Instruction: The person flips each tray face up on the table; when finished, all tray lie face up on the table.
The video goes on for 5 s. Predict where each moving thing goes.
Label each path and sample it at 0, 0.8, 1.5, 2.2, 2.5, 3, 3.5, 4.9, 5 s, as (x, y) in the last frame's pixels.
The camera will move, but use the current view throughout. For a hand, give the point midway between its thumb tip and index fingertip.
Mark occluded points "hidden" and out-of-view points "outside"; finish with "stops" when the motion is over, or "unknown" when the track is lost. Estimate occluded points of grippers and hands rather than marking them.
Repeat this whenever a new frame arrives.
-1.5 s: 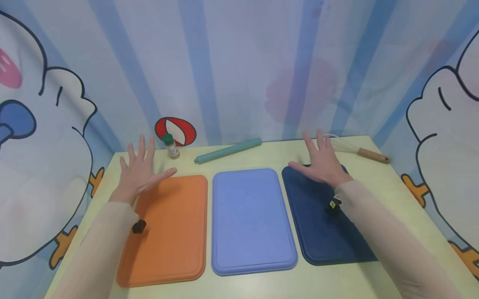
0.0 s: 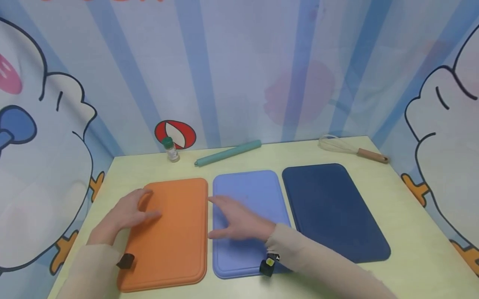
left hand: (163, 198) (159, 202) (160, 204) (161, 203) (161, 202) (159, 200) (153, 198) (143, 192) (143, 191)
right hand: (210, 210) (200, 221) (199, 222) (199, 225) (198, 225) (199, 224) (199, 224) (191, 218) (188, 217)

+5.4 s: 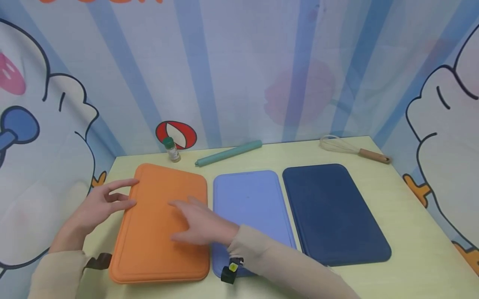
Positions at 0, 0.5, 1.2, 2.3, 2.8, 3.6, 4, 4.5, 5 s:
orange tray: (165, 223) (165, 222) (167, 220) (171, 215) (173, 214) (176, 213) (175, 212) (164, 212) (166, 211)
left hand: (145, 187) (147, 184) (151, 180) (159, 174) (163, 170) (169, 168) (173, 166) (180, 167) (184, 166)
right hand: (174, 213) (156, 217) (141, 216) (139, 220) (141, 216) (146, 213) (151, 210) (159, 207) (164, 205)

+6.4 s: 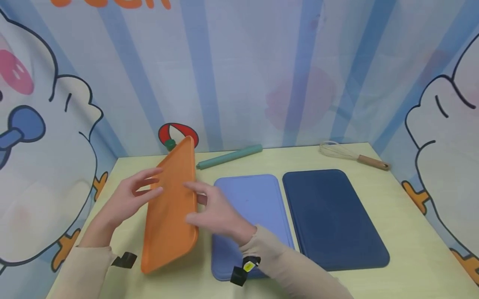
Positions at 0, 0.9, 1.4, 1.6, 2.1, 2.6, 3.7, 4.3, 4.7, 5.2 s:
orange tray: (171, 205) (177, 199) (175, 199) (173, 202) (172, 205) (171, 210) (168, 216) (167, 220) (167, 224) (166, 226)
left hand: (169, 177) (160, 197) (153, 198) (151, 198) (148, 199) (146, 202) (144, 207) (143, 210) (143, 213) (142, 216)
right hand: (188, 195) (204, 190) (208, 191) (209, 194) (210, 197) (210, 206) (208, 212) (206, 223) (208, 228) (207, 229)

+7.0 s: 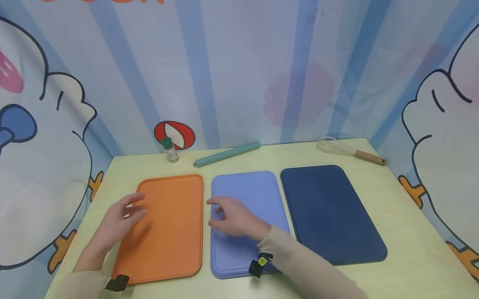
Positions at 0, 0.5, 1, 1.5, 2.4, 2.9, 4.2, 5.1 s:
left hand: (154, 198) (183, 194) (202, 193) (215, 191) (222, 192) (225, 193) (224, 193) (216, 187)
right hand: (210, 207) (232, 198) (251, 194) (265, 194) (272, 209) stops

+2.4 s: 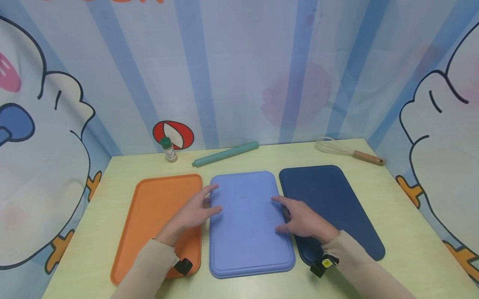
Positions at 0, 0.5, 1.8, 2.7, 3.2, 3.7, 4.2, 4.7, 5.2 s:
light blue tray: (249, 222) (249, 222) (248, 222) (247, 218) (244, 217) (244, 214) (244, 211) (245, 208) (246, 205)
left hand: (221, 192) (224, 193) (222, 193) (214, 187) (213, 186) (214, 181) (216, 176) (218, 172) (221, 169)
right hand: (271, 208) (274, 212) (274, 211) (273, 209) (272, 209) (268, 207) (258, 198) (239, 196) (223, 202)

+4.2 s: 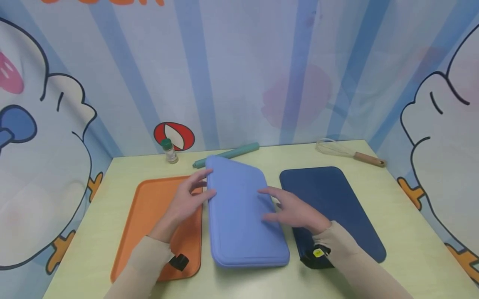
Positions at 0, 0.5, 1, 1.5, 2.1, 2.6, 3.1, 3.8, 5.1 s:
left hand: (216, 177) (219, 173) (221, 170) (223, 168) (225, 167) (228, 164) (230, 163) (236, 162) (245, 163)
right hand: (258, 199) (239, 197) (223, 203) (216, 208) (216, 210) (220, 205) (225, 204) (231, 200) (245, 197)

